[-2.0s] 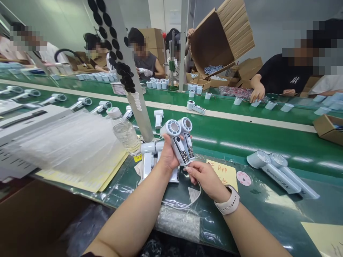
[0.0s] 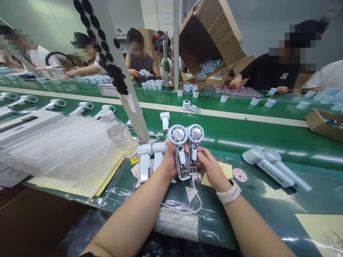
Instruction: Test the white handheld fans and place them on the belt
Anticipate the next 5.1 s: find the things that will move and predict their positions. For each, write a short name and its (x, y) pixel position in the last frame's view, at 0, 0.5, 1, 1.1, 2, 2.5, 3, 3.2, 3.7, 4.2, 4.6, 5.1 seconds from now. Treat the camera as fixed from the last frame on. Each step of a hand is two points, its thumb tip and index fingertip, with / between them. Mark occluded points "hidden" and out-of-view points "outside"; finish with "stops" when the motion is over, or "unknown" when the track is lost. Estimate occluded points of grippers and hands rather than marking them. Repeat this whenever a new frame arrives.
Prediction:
white handheld fan: (180, 148) (183, 150) (182, 148) (180, 146) (193, 145) (190, 142) (192, 144) (193, 144) (191, 143) (190, 142) (190, 143) (194, 144)
white handheld fan: (195, 146) (196, 147) (194, 145) (191, 142) (203, 142) (212, 143) (210, 145) (211, 145) (213, 143) (211, 144) (211, 144) (213, 146)
white charging cable: (198, 207) (198, 207) (199, 206) (197, 201) (196, 192) stops
left hand: (167, 138)/(186, 152) (170, 141)/(189, 153) (171, 138)/(188, 149) (170, 137)/(186, 145) (195, 154)/(197, 147) (200, 155)/(195, 143) (200, 158)/(196, 145) (200, 158)/(195, 147) (199, 151)/(194, 145) (197, 149)/(194, 144) (197, 146)/(190, 143) (192, 145)/(188, 142)
right hand: (197, 152)/(194, 150) (193, 157)/(193, 143) (190, 157)/(188, 156) (188, 158)/(189, 169) (198, 155)/(197, 146) (200, 154)/(208, 145) (202, 152)/(206, 148) (205, 151)/(206, 147) (209, 148)/(208, 148) (206, 148)/(205, 147) (213, 144)/(210, 147) (217, 143)/(210, 144)

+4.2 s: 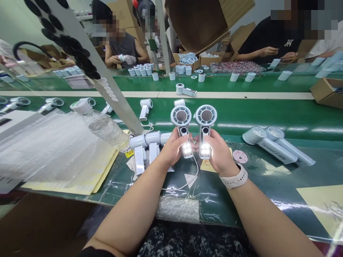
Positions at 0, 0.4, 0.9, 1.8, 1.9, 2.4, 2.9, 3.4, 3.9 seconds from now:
white handheld fan: (183, 129) (183, 130) (188, 130) (183, 135) (182, 135) (186, 135) (190, 133) (189, 140) (156, 135)
white handheld fan: (206, 128) (207, 129) (209, 131) (211, 135) (210, 135) (212, 133) (211, 134) (221, 139) (287, 160)
left hand: (191, 136)/(188, 131) (190, 132)/(184, 130) (185, 132)/(181, 129) (182, 134)/(192, 135) (182, 133)/(192, 135) (184, 133)/(191, 133) (188, 131)/(182, 135) (196, 149)/(193, 132) (173, 143)/(177, 135)
right hand: (201, 134)/(200, 132) (208, 128)/(206, 132) (212, 127)/(205, 129) (217, 131)/(211, 132) (214, 132)/(208, 130) (218, 129)/(214, 122) (217, 127)/(209, 123) (204, 147)/(212, 126) (241, 153)/(239, 142)

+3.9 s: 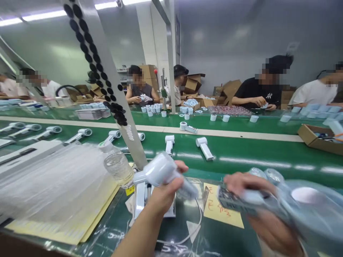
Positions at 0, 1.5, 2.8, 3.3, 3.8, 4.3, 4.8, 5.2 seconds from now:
white handheld fan: (166, 173) hidden (181, 203) (180, 206) (176, 215) (183, 204) (191, 193) (191, 192)
white handheld fan: (287, 207) hidden (303, 210) (303, 210) (303, 210) (303, 210) (303, 210) hidden
white charging cable: (197, 227) outside stops
translucent plastic bag: hidden hidden hidden hidden hidden (66, 194) (138, 181) (145, 180)
left hand: (181, 183)/(183, 174) (162, 218)/(165, 214) (140, 216)/(134, 218) (181, 222)/(174, 233) (97, 214)/(96, 212) (70, 213)/(65, 215) (163, 193)/(153, 204) (164, 194)/(169, 193)

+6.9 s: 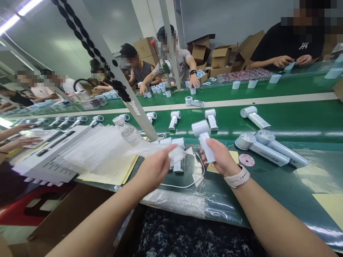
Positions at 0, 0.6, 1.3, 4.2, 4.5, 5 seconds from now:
white handheld fan: (204, 138) (192, 145) (181, 153) hidden hidden hidden
white handheld fan: (254, 116) (254, 116) (254, 116) hidden (246, 113) (200, 132)
white handheld fan: (211, 119) (211, 119) (211, 119) (211, 119) (207, 110) (147, 137)
left hand: (170, 161)/(179, 150) (174, 154)/(177, 147) (168, 143)/(168, 151) (190, 144)/(194, 144) (190, 145)/(194, 144) (179, 136)/(194, 136)
right hand: (202, 139)/(203, 147) (193, 149)/(194, 153) (186, 162)/(183, 158) unknown

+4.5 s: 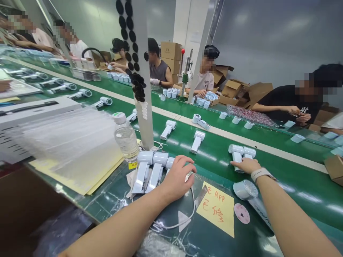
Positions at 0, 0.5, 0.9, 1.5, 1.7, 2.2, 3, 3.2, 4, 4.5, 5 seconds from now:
white handheld fan: (249, 155) (205, 163) (191, 156) (187, 158) (187, 159) (187, 157) (186, 159) (186, 158) (212, 167) (218, 176) (217, 177)
white handheld fan: (236, 156) (157, 188) (170, 167) (172, 162) (171, 163) (174, 162) (170, 161) (170, 160) (199, 179) (192, 165) (194, 167)
white charging cable: (185, 222) (185, 222) (180, 225) (179, 239) (178, 241) (180, 241) (181, 237) (180, 236) (182, 224) stops
left hand: (190, 175)/(196, 176) (188, 167)/(200, 169) (174, 154)/(187, 161) (162, 152)/(179, 164) (162, 154)/(180, 167) (163, 155)/(181, 167) (159, 152)/(178, 167) (158, 153)/(178, 167) (194, 180)/(200, 176) (197, 183)/(198, 166) (196, 182)/(198, 165)
right hand: (235, 161)/(240, 166) (190, 191)/(194, 181) (191, 187)/(190, 188) (178, 196)/(180, 208) (178, 198)/(179, 212) (180, 196)/(181, 209) (186, 193)/(187, 209) (186, 192)/(186, 208) (203, 190)/(203, 176) (210, 189)/(210, 179) (210, 188)/(209, 181)

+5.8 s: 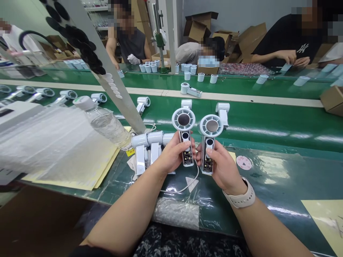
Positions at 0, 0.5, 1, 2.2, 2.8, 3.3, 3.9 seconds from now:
white handheld fan: (210, 141) (210, 141) (212, 144) (222, 143) (231, 135) (225, 136) (221, 141)
white handheld fan: (185, 133) (184, 133) (190, 139) (192, 140) (188, 137) (190, 136) (195, 138)
left hand: (192, 143)/(190, 134) (192, 142)/(190, 134) (189, 136)/(186, 136) (191, 139)/(194, 134) (190, 136)/(188, 133) (189, 136)/(184, 135) (195, 146)/(191, 137)
right hand: (204, 147)/(202, 146) (205, 147)/(204, 146) (219, 134)/(203, 141) (228, 139)/(220, 140) (216, 147)/(228, 130) (224, 133)/(219, 136) (212, 146)/(215, 134)

